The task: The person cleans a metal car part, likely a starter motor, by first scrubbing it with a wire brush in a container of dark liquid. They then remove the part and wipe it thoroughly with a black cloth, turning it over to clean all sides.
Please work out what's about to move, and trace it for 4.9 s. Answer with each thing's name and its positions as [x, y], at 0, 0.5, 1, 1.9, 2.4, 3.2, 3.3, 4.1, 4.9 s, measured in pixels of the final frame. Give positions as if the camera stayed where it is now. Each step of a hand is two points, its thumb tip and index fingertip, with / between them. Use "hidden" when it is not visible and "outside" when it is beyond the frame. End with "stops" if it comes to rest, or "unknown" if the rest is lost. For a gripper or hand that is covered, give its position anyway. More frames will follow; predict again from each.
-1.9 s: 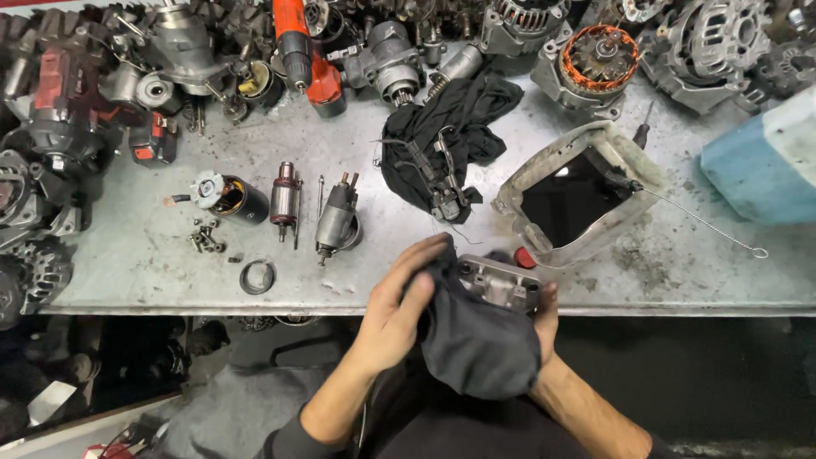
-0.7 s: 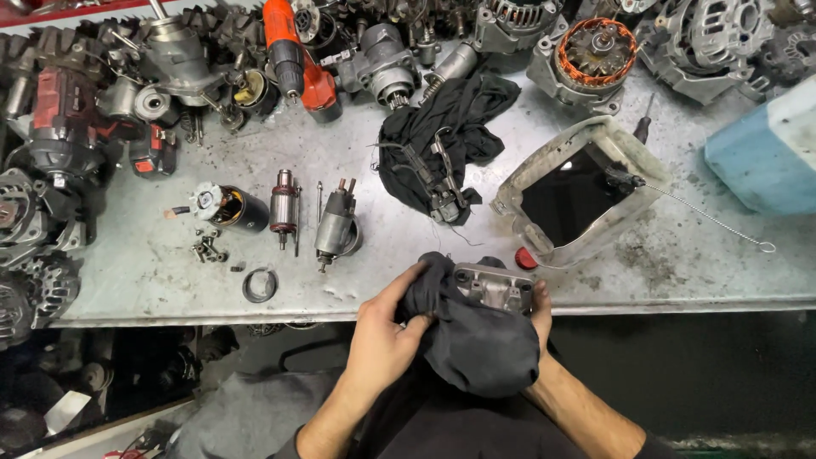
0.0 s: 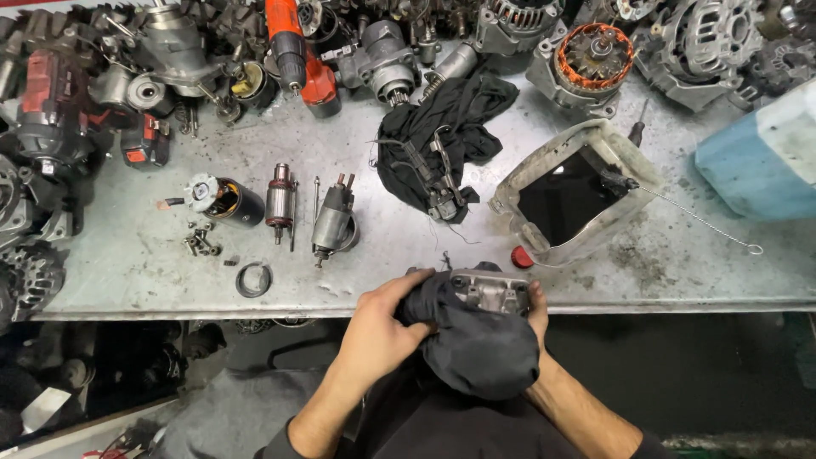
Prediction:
silver metal starter motor housing: [490, 300] [501, 301] [501, 298] [504, 298] [515, 298] hidden hidden hidden hidden
dark grey wiping cloth: [474, 342] [491, 342] [493, 340] [497, 340] [508, 343] [561, 303] [562, 308] [539, 311] [532, 327]
left hand: [429, 330]/[429, 273] [452, 331]/[451, 279] [454, 312]/[442, 278] [452, 298]/[448, 283] [465, 309]/[457, 279] [535, 331]/[525, 232] [537, 337]/[539, 228] [489, 317]/[507, 232] [479, 339]/[484, 260]
right hand: [539, 284]/[470, 286] [540, 300]/[483, 290] [556, 372]/[516, 345] [548, 397]/[530, 358] [536, 384]/[528, 346] unknown

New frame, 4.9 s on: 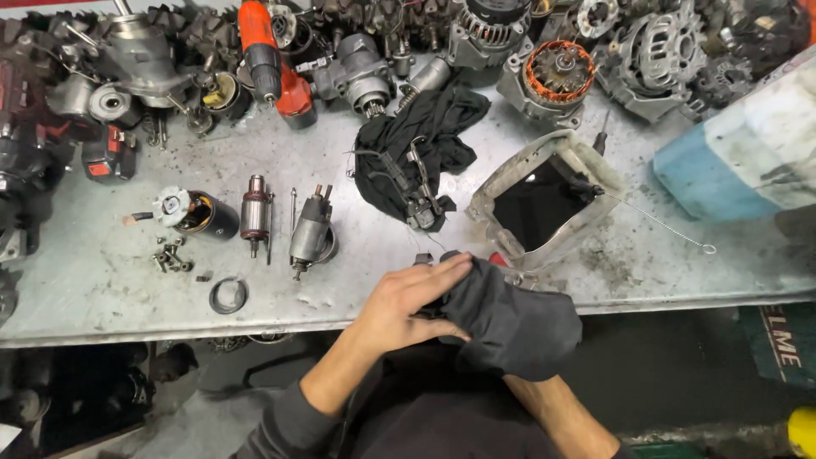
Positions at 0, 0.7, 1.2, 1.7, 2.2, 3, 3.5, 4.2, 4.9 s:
silver metal starter motor housing: hidden [482, 318] [506, 310] [508, 308] [517, 315] [510, 318] [506, 315] [506, 299] [485, 357]
dark grey wiping cloth: [510, 324] [490, 364] [492, 351] [497, 353] [521, 367] [517, 367] [513, 362] [456, 311] [442, 317]
left hand: [460, 338]/[462, 261] [457, 355]/[457, 306] [422, 347]/[434, 296] [461, 320]/[467, 296] [494, 369]/[497, 324] [482, 367]/[465, 328] [488, 372]/[461, 326] [424, 265]/[446, 238] [412, 319]/[450, 267]
right hand: [462, 315]/[468, 282] [481, 303]/[479, 238] [444, 315]/[444, 291] [472, 372]/[474, 346] [479, 346]/[479, 325] [482, 347]/[482, 318] [517, 323]/[498, 289] [554, 296]/[510, 270] [502, 378]/[468, 309]

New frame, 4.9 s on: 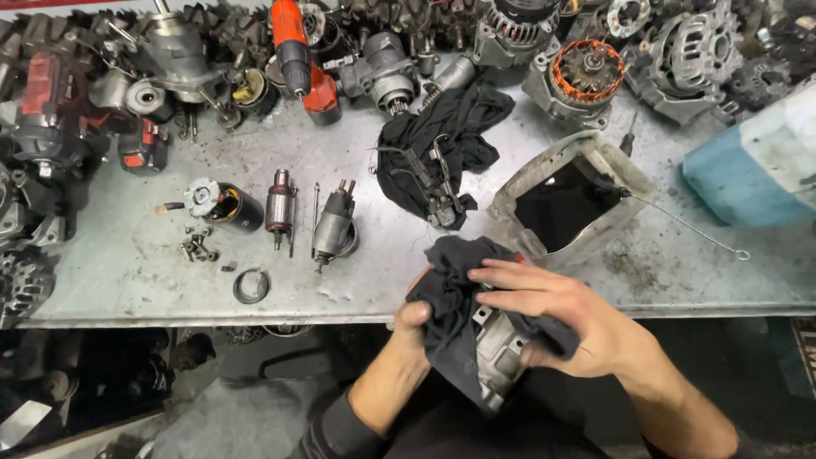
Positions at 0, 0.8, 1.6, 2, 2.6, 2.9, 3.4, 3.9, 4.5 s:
silver metal starter motor housing: [500, 347] [433, 315] [428, 255] [436, 255] [412, 247] [442, 262] [450, 235] [494, 252] [492, 254]
dark grey wiping cloth: [456, 306] [509, 308] [465, 263] [470, 270] [475, 283] [395, 279] [442, 270] [443, 259] [444, 274]
left hand: [426, 308]/[464, 257] [356, 276]/[395, 216] [330, 265]/[367, 212] [343, 260]/[376, 215] [312, 257]/[338, 228] [333, 257]/[362, 223] [408, 265]/[385, 227] [399, 292]/[393, 285] [400, 289]/[371, 256]
right hand: [518, 368]/[483, 298] [656, 341]/[586, 310] [473, 351]/[465, 304] [525, 329]/[499, 296] [569, 273]/[536, 260] [487, 255]/[478, 224] [453, 248]/[449, 217] [463, 297]/[461, 267] [434, 278]/[431, 244]

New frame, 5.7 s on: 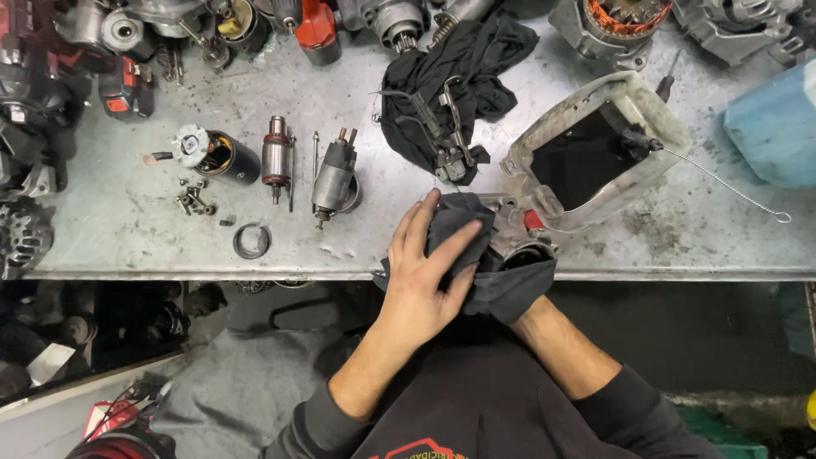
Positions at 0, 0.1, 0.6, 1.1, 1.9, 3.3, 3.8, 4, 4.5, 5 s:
silver metal starter motor housing: [513, 238] [513, 239] [516, 222] [502, 230] [507, 230] [541, 261] [539, 294] [520, 296] [503, 274] [461, 264]
dark grey wiping cloth: [477, 258] [478, 261] [463, 266] [458, 299] [472, 273] [463, 267] [474, 260] [463, 261] [448, 245] [491, 299]
left hand: [473, 271]/[474, 232] [469, 273]/[472, 246] [379, 291]/[382, 286] [418, 384]/[432, 358] [428, 277]/[409, 256] [453, 295]/[441, 270] [496, 286]/[465, 230] [489, 281]/[467, 228] [461, 262]/[444, 202] [445, 324]/[421, 223]
right hand: [496, 237]/[467, 215] [485, 242]/[465, 214] [483, 241]/[465, 214] [508, 298]/[489, 274] [525, 329]/[501, 309] [535, 315]/[505, 304] [538, 257]/[501, 250] [536, 242]/[498, 235] [544, 246]/[506, 239] [509, 260]/[488, 252]

